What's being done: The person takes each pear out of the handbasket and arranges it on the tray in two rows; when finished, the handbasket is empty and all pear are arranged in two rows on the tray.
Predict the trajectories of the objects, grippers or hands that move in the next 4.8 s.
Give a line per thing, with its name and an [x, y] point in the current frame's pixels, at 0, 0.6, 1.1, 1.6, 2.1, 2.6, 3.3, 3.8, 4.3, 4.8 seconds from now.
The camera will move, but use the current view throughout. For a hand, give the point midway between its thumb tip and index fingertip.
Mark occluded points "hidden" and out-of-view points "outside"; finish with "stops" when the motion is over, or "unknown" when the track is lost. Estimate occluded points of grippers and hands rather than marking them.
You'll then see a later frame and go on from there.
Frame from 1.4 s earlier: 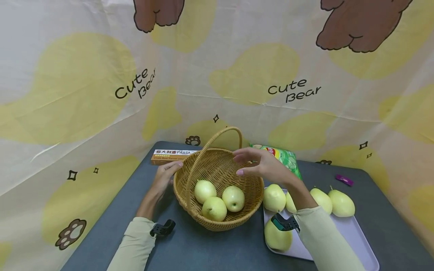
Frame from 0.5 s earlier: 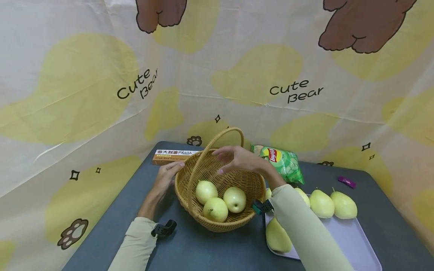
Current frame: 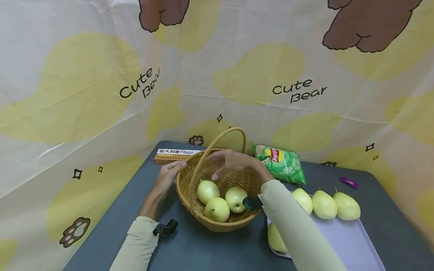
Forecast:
pale yellow-green pear: [208, 192] [208, 192] [207, 192] [207, 189] [208, 177] [215, 171] [236, 175] [255, 184] [279, 194] [298, 208]
right hand: [205, 169] [201, 182] [200, 189] [200, 187] [202, 175] [211, 166] [234, 173] [256, 180] [281, 191] [301, 205]

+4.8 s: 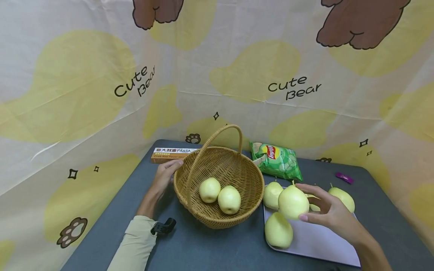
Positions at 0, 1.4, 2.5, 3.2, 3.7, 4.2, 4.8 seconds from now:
pale yellow-green pear: [294, 203] [310, 232] [310, 233] [312, 235] [315, 236] [311, 236] [309, 237]
right hand: [297, 200] [311, 227] [311, 227] [311, 227] [312, 228] [309, 230] [308, 232]

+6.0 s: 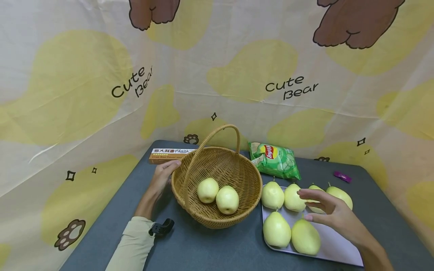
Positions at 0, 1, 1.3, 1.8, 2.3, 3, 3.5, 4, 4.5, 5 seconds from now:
right hand: [301, 205] [254, 173] [242, 165] [226, 155] [218, 153] [211, 165] [209, 171] [207, 180] [204, 184] [201, 187]

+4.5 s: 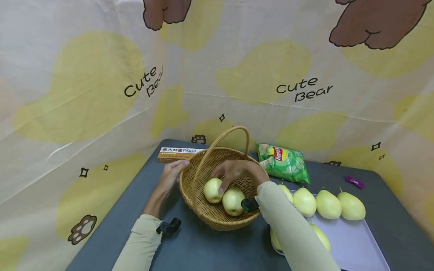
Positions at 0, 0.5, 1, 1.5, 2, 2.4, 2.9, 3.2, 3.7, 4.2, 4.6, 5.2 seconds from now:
pale yellow-green pear: [214, 190] [214, 190] [213, 182] [220, 178] [233, 179] [246, 183] [269, 190] [287, 196] [310, 209] [330, 221] [346, 227] [347, 238]
right hand: [212, 185] [209, 188] [208, 180] [216, 174] [230, 177] [244, 181] [271, 187] [290, 195] [313, 209] [334, 220] [351, 227] [350, 237]

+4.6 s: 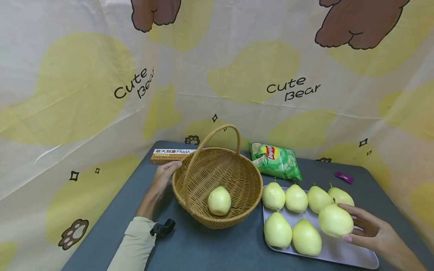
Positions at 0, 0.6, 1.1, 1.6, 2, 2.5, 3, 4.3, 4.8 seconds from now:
pale yellow-green pear: [336, 221] [337, 231] [335, 236] [335, 238] [335, 242] [341, 243] [336, 244] stops
right hand: [340, 220] [339, 231] [337, 234] [337, 228] [336, 232] [339, 231] [336, 231] [318, 206] [283, 187]

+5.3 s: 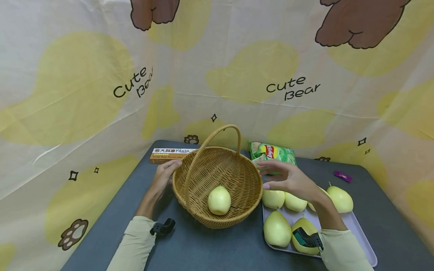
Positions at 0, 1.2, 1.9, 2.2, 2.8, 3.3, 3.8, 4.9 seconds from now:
right hand: [258, 175] [224, 166] [219, 168] [215, 171] [211, 179] [211, 186] [210, 191] [210, 191]

